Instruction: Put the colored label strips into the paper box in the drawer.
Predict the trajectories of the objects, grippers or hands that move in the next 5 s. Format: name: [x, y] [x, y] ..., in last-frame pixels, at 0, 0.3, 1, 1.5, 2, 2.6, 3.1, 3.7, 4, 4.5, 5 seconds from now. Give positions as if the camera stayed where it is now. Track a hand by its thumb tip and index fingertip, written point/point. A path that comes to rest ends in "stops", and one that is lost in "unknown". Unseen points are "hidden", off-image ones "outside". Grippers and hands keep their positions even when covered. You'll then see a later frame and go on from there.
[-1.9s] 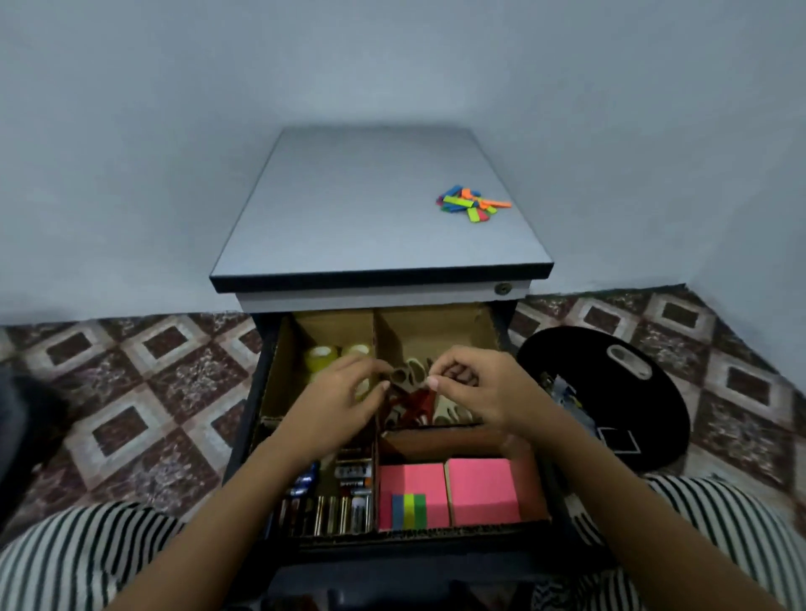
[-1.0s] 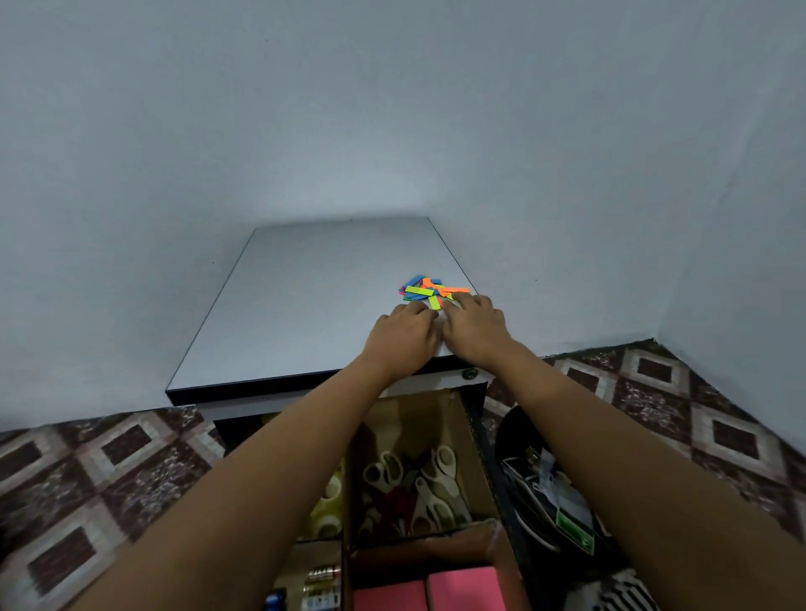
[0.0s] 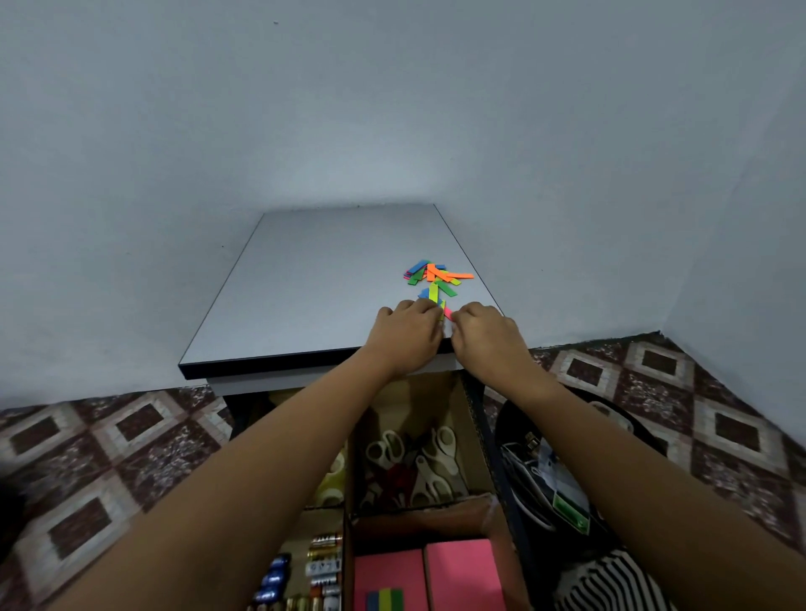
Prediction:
pink label strip: [447, 311] [449, 315] [429, 331] [405, 547] [414, 601] outside stops
yellow label strip: [437, 312] [436, 324] [410, 341] [363, 509] [363, 519] [361, 517] [361, 532] [372, 537] [367, 600] outside outside
left hand: [441, 318]/[438, 307] [433, 344]/[423, 334] [402, 333]/[409, 333] [363, 495]/[373, 481] [360, 503]/[375, 491] [359, 504]/[371, 487] [366, 510]/[380, 490] [369, 510]/[379, 473] [337, 483]/[345, 470] [341, 488]/[349, 478] [341, 488]/[349, 476]
right hand: [454, 319]/[454, 315] [460, 331]/[459, 320] [454, 328]/[448, 322] [405, 523]/[394, 523] [422, 572]/[413, 577] [412, 580]/[406, 583] [395, 544]/[392, 552] [374, 521]/[369, 519] [368, 577]/[366, 578] [370, 590]/[376, 591] [367, 584]/[371, 586]

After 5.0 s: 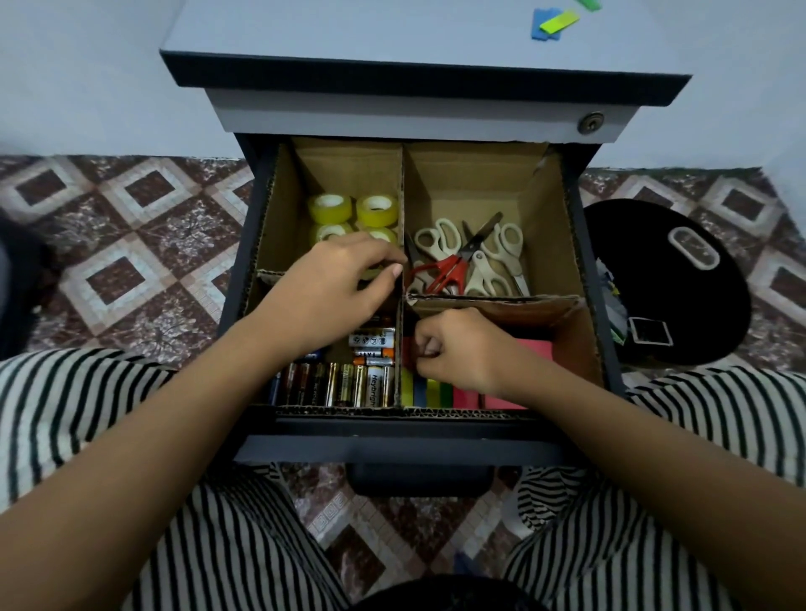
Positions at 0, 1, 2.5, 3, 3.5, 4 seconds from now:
yellow label strip: [559, 21] [552, 30] [582, 37] [588, 56] [605, 13] [508, 241]
blue label strip: [538, 24] [534, 29] [518, 53] [516, 52] [509, 11] [450, 252]
blue label strip: [553, 30] hidden [570, 32] [579, 34] [579, 45] [579, 45]
left hand: [397, 264]/[404, 254] [526, 38]/[540, 11] [529, 35]/[520, 31] [528, 37]/[517, 37] outside [441, 218]/[456, 220]
right hand: [415, 361]/[421, 364] [574, 12]/outside [597, 23]/[586, 17] [604, 61]/[589, 41] outside [520, 211]/[513, 210]

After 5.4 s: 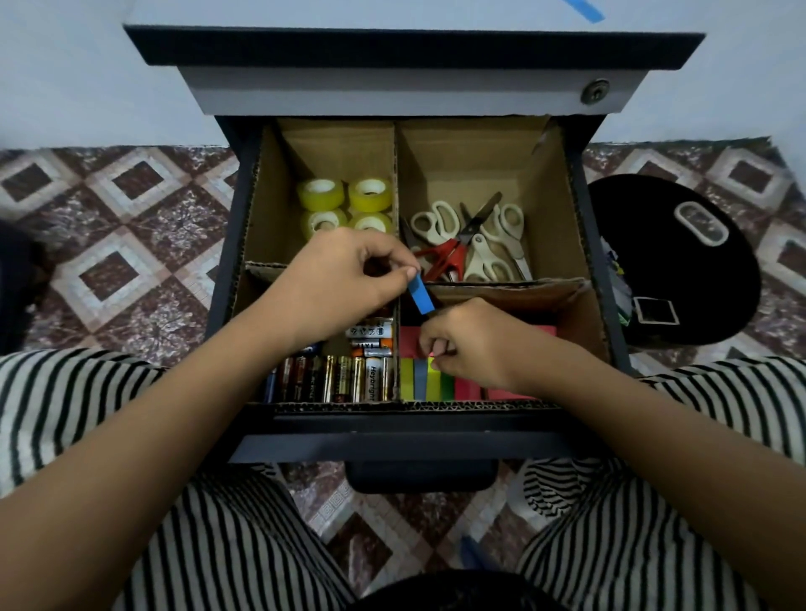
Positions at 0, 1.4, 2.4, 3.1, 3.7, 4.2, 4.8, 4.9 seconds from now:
blue label strip: [419, 292] [446, 363] [448, 379] stops
blue label strip: [584, 9] [584, 9] [584, 9] [584, 9] outside [585, 0] [600, 8] [599, 12]
green label strip: outside outside outside outside outside outside [548, 19] [537, 43]
left hand: [415, 267]/[428, 269] [382, 247]/[374, 227] [387, 256]/[382, 244] [409, 215]/[411, 196] outside outside [552, 39]/outside [531, 51]/[541, 23]
right hand: [434, 356]/[422, 355] [440, 345]/[437, 349] [445, 361]/[439, 355] [498, 180]/[496, 180] [577, 36]/outside [593, 65]/[582, 49] [615, 38]/[599, 30] [617, 30]/[599, 20]

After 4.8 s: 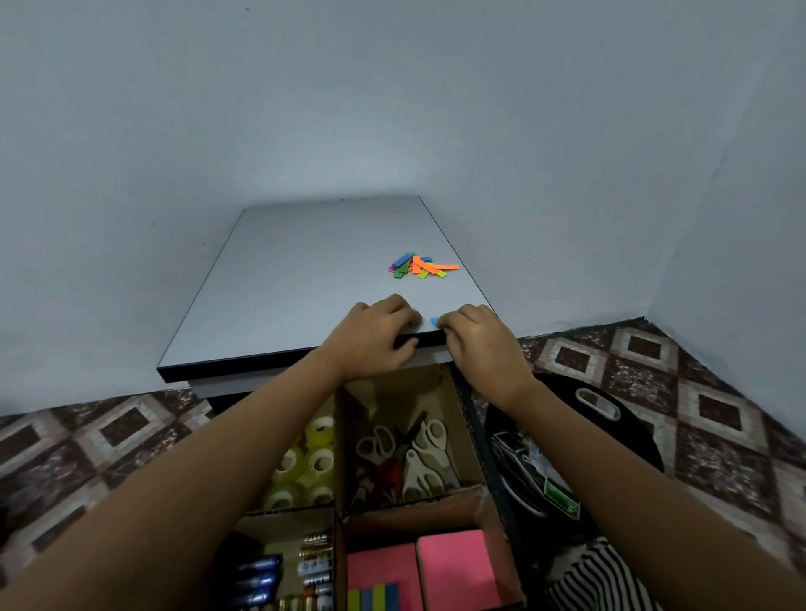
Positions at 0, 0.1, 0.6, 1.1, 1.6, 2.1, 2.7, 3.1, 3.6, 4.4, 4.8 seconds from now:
blue label strip: [436, 321] [435, 324] [408, 393] [388, 556] [402, 599] [391, 607] stops
green label strip: [414, 322] [410, 335] [385, 409] [352, 503] [343, 507] [343, 514] [342, 514] [348, 514] [365, 536] [396, 604] [403, 603]
left hand: [417, 335]/[419, 311] [407, 341]/[411, 324] [380, 383]/[384, 377] [351, 486]/[358, 481] [343, 493]/[350, 486] [344, 495]/[350, 484] [344, 496]/[350, 484] [349, 495]/[357, 488] [364, 514]/[366, 496] [344, 501]/[347, 494] [343, 500]/[348, 492]
right hand: [450, 332]/[442, 327] [449, 329]/[440, 324] [422, 379]/[413, 371] [392, 527]/[382, 536] [406, 568]/[393, 576] [398, 578]/[394, 588] [381, 593]/[391, 582] [376, 553]/[376, 562] [367, 508]/[356, 489] [399, 579]/[390, 586] [407, 559]/[411, 579]

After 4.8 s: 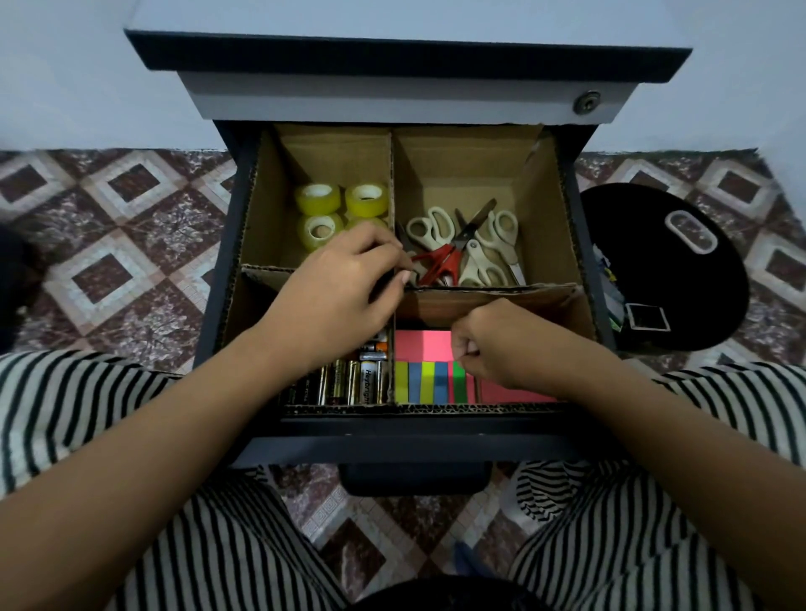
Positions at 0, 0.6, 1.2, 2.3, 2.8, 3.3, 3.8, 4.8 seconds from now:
green label strip: outside outside outside outside outside outside [535, 1] [436, 272]
yellow label strip: hidden hidden hidden hidden hidden outside outside [467, 286]
orange label strip: outside outside outside outside outside outside [594, 4] [594, 4]
left hand: [407, 271]/[406, 267] [405, 271]/[403, 270] [403, 269]/[401, 271] outside outside [539, 32]/[497, 38] [497, 50]/[492, 49] [418, 254]/[429, 248]
right hand: [464, 344]/[465, 363] [456, 345]/[464, 363] [439, 277]/[438, 285] outside outside [573, 11]/[571, 3] [588, 42]/[575, 37] [457, 263]/[441, 264]

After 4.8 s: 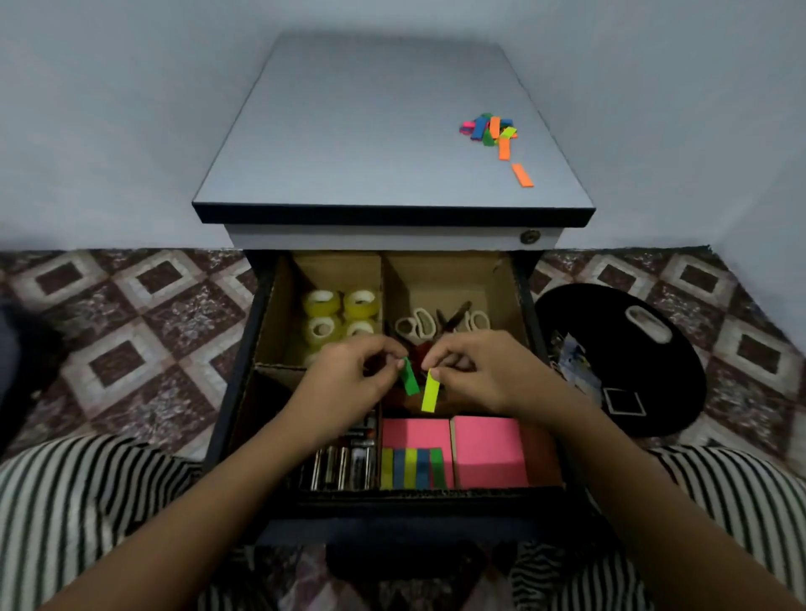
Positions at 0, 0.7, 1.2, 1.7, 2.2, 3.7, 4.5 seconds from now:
green label strip: [409, 377] [408, 422] [404, 417] [404, 417] [405, 417] [389, 472] [389, 474]
yellow label strip: [431, 391] [434, 468] [426, 473] stops
left hand: [399, 358]/[408, 353] [407, 401]/[418, 396] [402, 396]/[414, 392] [403, 396]/[412, 394] [405, 396]/[414, 392] [378, 371]/[372, 355] [380, 370]/[372, 350]
right hand: [429, 366]/[417, 367] [436, 443]/[426, 447] [424, 439]/[422, 445] [427, 442]/[422, 447] [424, 434]/[419, 437] [391, 454]/[394, 451] [384, 423]/[383, 425]

